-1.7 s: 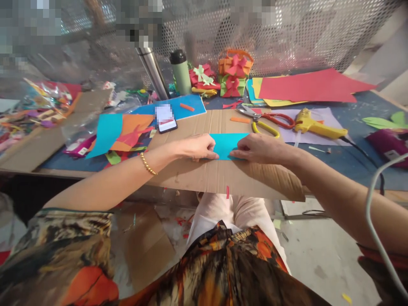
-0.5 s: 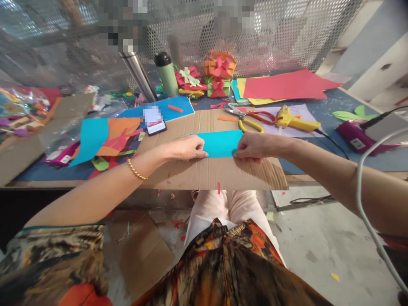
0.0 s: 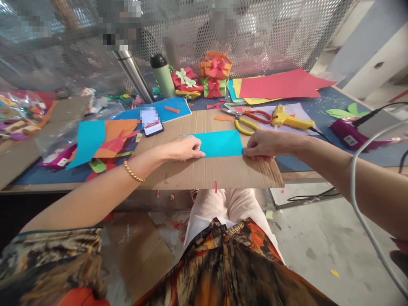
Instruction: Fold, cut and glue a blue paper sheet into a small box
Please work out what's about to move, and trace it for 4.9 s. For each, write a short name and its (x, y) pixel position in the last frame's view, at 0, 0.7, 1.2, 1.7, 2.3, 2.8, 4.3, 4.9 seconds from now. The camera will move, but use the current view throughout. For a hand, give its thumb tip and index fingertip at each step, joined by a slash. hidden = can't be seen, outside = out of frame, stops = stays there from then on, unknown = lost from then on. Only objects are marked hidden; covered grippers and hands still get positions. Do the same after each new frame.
turquoise blue paper sheet: (216, 144) (213, 144) (213, 143) (212, 145) (210, 146) (213, 145) (206, 111) (215, 136)
left hand: (202, 156)/(193, 154) (203, 154)/(193, 158) (209, 160)/(197, 164) (197, 161)/(185, 165) (180, 163)/(166, 165) (214, 145)/(215, 133) (190, 136)/(194, 138) (195, 155)/(201, 152)
right hand: (245, 155)/(255, 159) (221, 154)/(226, 154) (221, 154)/(224, 155) (221, 154)/(225, 155) (221, 154)/(226, 154) (222, 152)/(227, 155) (236, 128)/(225, 127) (240, 155)/(230, 157)

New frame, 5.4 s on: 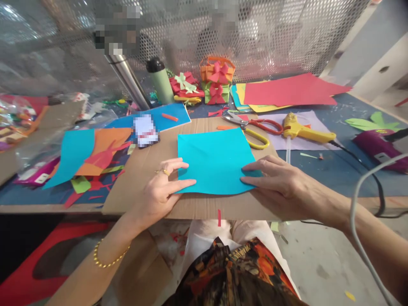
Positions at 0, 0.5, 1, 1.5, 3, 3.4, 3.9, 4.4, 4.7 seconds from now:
turquoise blue paper sheet: (215, 161) (218, 165) (217, 167) (213, 171) (215, 158) (215, 158) (214, 158) (218, 160) (218, 160)
left hand: (181, 182)/(195, 184) (180, 189)/(197, 188) (181, 191)/(198, 193) (175, 198)/(190, 199) (183, 168)/(185, 155) (185, 166)/(183, 154) (184, 167)/(183, 153) (183, 169)/(176, 149) (184, 169)/(185, 162)
right hand: (252, 184)/(240, 185) (259, 190)/(244, 190) (264, 193)/(254, 196) (263, 196)/(250, 198) (251, 169)/(253, 155) (253, 169)/(253, 152) (254, 170)/(251, 154) (253, 170)/(251, 157) (254, 171)/(251, 158)

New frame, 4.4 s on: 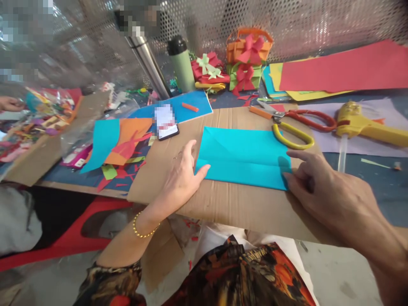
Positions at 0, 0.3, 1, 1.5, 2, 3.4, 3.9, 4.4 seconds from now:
left hand: (203, 165)/(196, 142) (203, 164)/(205, 157) (208, 169)/(237, 166) (211, 169)/(235, 165) (207, 168)/(233, 163) (219, 170)/(235, 160) (246, 175)/(230, 183) (240, 177)/(227, 179)
right hand: (288, 173)/(285, 157) (288, 174)/(285, 158) (288, 171)/(279, 164) (242, 205)/(239, 191) (257, 203)/(251, 190) (260, 174)/(269, 177) stops

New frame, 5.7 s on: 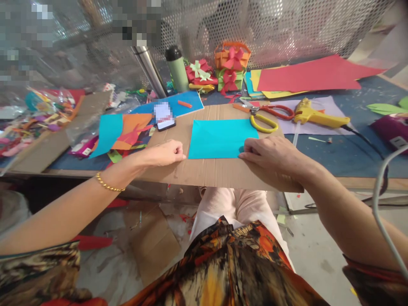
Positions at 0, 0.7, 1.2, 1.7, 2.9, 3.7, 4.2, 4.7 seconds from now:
turquoise blue paper sheet: (223, 139) (224, 136) (224, 137) (225, 137) (225, 138) (221, 139) (206, 148) (224, 155)
left hand: (182, 156)/(176, 158) (213, 156)/(222, 159) (213, 156)/(222, 159) (212, 156)/(222, 158) (211, 164)/(219, 157) (223, 126)/(222, 116) (194, 135)/(195, 130) (217, 183)/(212, 153)
right hand: (241, 153)/(249, 156) (243, 158)/(233, 158) (244, 162)/(238, 165) (278, 161)/(264, 162) (247, 168)/(247, 162) (246, 168)/(244, 159) (260, 163)/(255, 152) (244, 188)/(234, 172)

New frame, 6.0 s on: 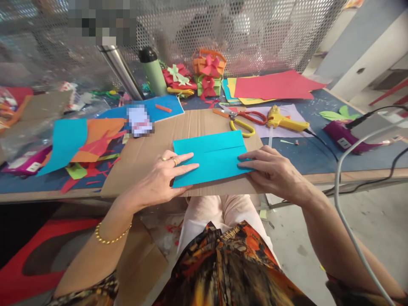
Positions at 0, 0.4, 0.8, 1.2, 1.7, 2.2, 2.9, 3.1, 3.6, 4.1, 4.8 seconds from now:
turquoise blue paper sheet: (210, 158) (211, 152) (209, 150) (208, 150) (209, 150) (209, 150) (208, 150) stops
left hand: (188, 183)/(198, 167) (188, 169)/(192, 165) (179, 155)/(168, 168) (182, 155)/(177, 161) (180, 154)/(185, 148) (180, 155)/(188, 151) (178, 156)/(187, 153) (179, 156)/(189, 157) (178, 156)/(189, 160) (178, 160)/(190, 163) (173, 166)/(183, 168)
right hand: (249, 168)/(237, 169) (246, 160)/(245, 163) (243, 153)/(246, 144) (244, 152)/(245, 140) (243, 149)/(245, 137) (242, 150)/(246, 139) (243, 150)/(245, 140) (243, 151)/(246, 142) (242, 150)/(240, 139) (242, 150)/(232, 146) (241, 151)/(233, 147)

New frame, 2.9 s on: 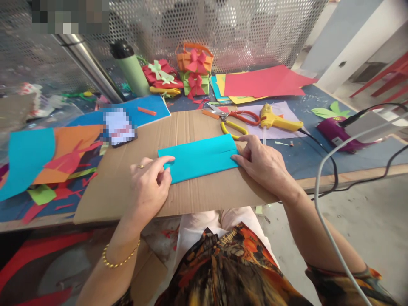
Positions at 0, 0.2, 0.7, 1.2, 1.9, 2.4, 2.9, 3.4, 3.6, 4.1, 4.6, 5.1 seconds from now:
left hand: (165, 167)/(175, 163) (166, 167)/(178, 168) (165, 169)/(178, 171) (165, 173)/(179, 175) (160, 180)/(171, 181) (178, 188)/(178, 184) (176, 188)/(180, 184) (198, 190)/(186, 166) (208, 192)/(196, 163) (212, 192)/(196, 164) (217, 195)/(199, 163) (214, 191)/(207, 165)
right hand: (236, 155)/(238, 144) (236, 157)/(239, 146) (235, 155)/(233, 142) (235, 155)/(224, 151) (234, 157)/(225, 151) (237, 157)/(227, 152) (234, 157)/(227, 151) (232, 157)/(225, 150) (233, 156)/(224, 150) (232, 155)/(226, 149) (233, 156)/(233, 145) (233, 156)/(234, 147)

